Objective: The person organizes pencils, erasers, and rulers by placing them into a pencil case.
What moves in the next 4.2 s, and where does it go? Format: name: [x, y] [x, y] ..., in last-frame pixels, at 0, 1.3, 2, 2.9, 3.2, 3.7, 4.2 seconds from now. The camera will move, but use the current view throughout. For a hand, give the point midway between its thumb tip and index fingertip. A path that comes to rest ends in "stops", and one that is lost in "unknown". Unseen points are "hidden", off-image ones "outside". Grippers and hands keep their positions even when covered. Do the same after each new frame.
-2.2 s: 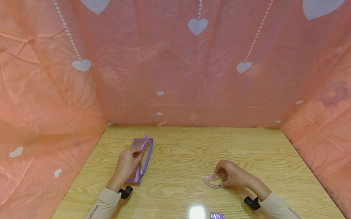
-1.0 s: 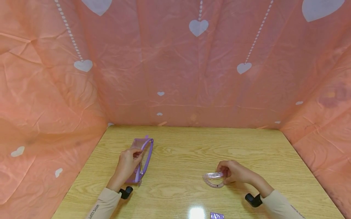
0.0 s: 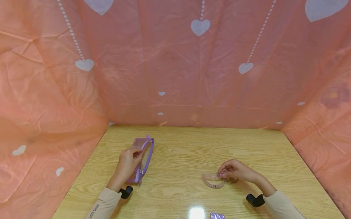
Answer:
pink transparent protractor: [213, 180] [202, 173] [190, 169] [175, 162] [173, 159] [169, 157] [162, 155]
right hand: [218, 175] [209, 168] [196, 165] [180, 159] [178, 156] [174, 154] [167, 152]

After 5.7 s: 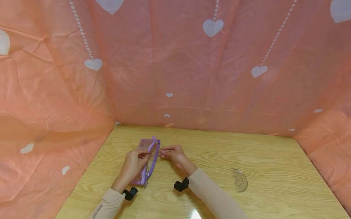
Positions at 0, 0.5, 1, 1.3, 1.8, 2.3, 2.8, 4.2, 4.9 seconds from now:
right hand: [160, 151] [157, 151] [155, 150] [155, 150] [154, 151] [157, 150] [156, 150] [167, 152] [179, 161]

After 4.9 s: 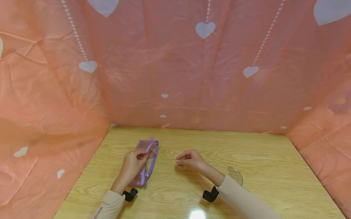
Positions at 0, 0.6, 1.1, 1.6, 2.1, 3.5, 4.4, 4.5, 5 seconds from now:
purple eraser: hidden hidden hidden hidden hidden outside outside [218, 218] [213, 213]
right hand: [175, 161] [186, 168] [196, 178] [211, 187] [217, 199] outside outside outside [213, 214]

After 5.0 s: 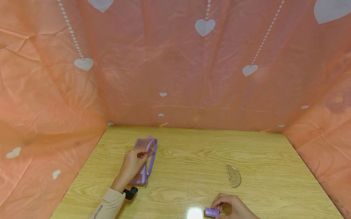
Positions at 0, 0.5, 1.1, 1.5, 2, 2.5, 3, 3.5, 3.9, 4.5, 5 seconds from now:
purple eraser: [212, 212] [207, 200] [194, 182] [184, 174] [176, 168] [169, 164] [163, 159] [158, 159] [156, 159] [154, 159] [153, 159]
right hand: [212, 213] [206, 202] [194, 184] [183, 176] [175, 170] [167, 166] [162, 161] [157, 160] [155, 160] [153, 161] [151, 161]

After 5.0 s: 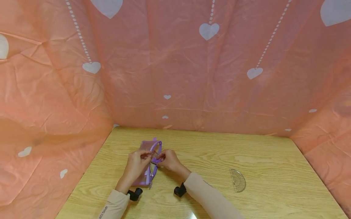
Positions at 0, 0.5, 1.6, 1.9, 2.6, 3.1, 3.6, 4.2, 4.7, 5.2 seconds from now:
right hand: [154, 163] [153, 161] [150, 162] [150, 160] [157, 155] [162, 157] [171, 159] [180, 161] [187, 161] [198, 164]

